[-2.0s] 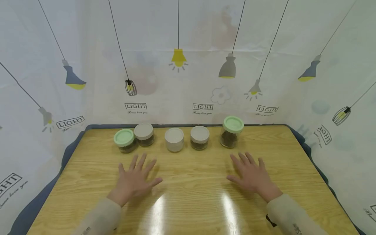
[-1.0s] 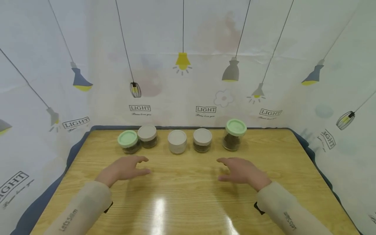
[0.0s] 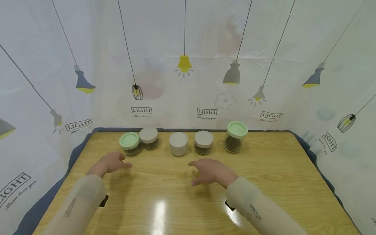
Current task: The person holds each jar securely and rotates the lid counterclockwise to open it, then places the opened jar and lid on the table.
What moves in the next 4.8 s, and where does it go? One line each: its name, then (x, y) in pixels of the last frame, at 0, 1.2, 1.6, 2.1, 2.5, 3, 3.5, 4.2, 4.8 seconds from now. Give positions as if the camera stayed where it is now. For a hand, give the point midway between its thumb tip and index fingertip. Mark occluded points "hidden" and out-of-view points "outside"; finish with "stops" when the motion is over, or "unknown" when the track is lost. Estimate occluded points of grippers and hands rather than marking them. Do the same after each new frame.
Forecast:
green lid: (129, 140) (129, 140) (130, 140) (129, 141) (129, 142) (133, 147) (149, 156) (183, 168) (204, 170)
short glass jar of dark beans: (132, 149) (131, 148) (132, 149) (132, 149) (131, 151) (135, 156) (150, 166) (184, 178) (201, 180)
left hand: (131, 160) (134, 145) (134, 143) (133, 144) (133, 143) (137, 148) (153, 157) (184, 167) (206, 170)
right hand: (191, 171) (180, 176) (179, 176) (180, 176) (181, 176) (182, 176) (185, 176) (199, 166) (206, 166)

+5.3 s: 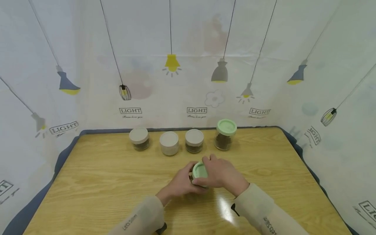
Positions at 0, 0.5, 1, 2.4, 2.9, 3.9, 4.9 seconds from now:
green lid: (201, 172) (203, 170) (202, 173) (200, 177) stops

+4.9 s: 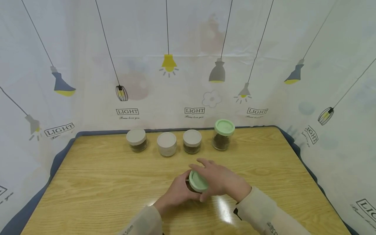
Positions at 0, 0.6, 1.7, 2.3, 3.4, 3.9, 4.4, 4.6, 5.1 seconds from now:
green lid: (199, 180) (197, 178) (198, 177) (197, 177) (198, 182) (198, 183) (198, 180) (199, 180) (207, 176)
short glass jar of dark beans: (193, 187) (193, 186) (193, 184) (193, 185) (192, 187) (192, 187) (193, 187) (194, 186) (199, 180)
right hand: (195, 177) (196, 176) (195, 175) (192, 170) (194, 180) (195, 182) (195, 177) (196, 176) (203, 174)

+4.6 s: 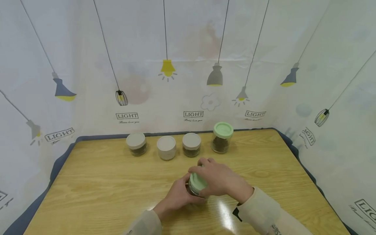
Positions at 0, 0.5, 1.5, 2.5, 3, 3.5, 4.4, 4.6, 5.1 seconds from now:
green lid: (198, 182) (207, 178) (238, 176) (258, 179) (257, 182) (256, 184) (256, 188) stops
short glass jar of dark beans: (194, 189) (199, 183) (214, 171) (231, 165) (235, 164) (239, 164) (244, 162) (245, 161) (248, 163)
left hand: (202, 183) (204, 179) (215, 167) (232, 163) (235, 162) (240, 162) (244, 161) (244, 160) (247, 162)
right hand: (195, 179) (202, 176) (232, 174) (253, 176) (253, 178) (253, 179) (256, 182) (258, 181) (259, 178)

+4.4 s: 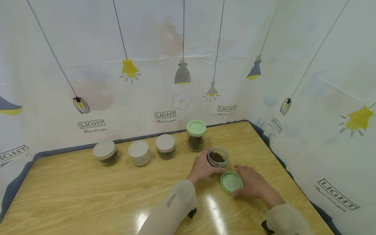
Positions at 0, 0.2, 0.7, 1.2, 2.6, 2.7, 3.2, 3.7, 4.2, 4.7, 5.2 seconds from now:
left hand: (218, 157) (219, 155) (222, 157) (223, 157) (168, 176) (163, 177) (137, 179) (113, 172) (107, 162) (109, 156) (109, 152)
right hand: (231, 176) (233, 175) (233, 172) (233, 171) (201, 161) (197, 163) (175, 171) (166, 176) (167, 180) stops

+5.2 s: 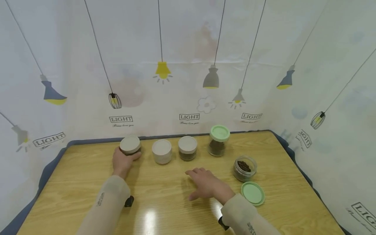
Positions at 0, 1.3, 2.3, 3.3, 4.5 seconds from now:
white-lidded glass jar with dark contents: (130, 148) (128, 149) (129, 163) (165, 175) (187, 178)
left hand: (134, 147) (132, 148) (134, 160) (170, 172) (190, 175)
right hand: (188, 181) (188, 181) (186, 183) (189, 181) (187, 171)

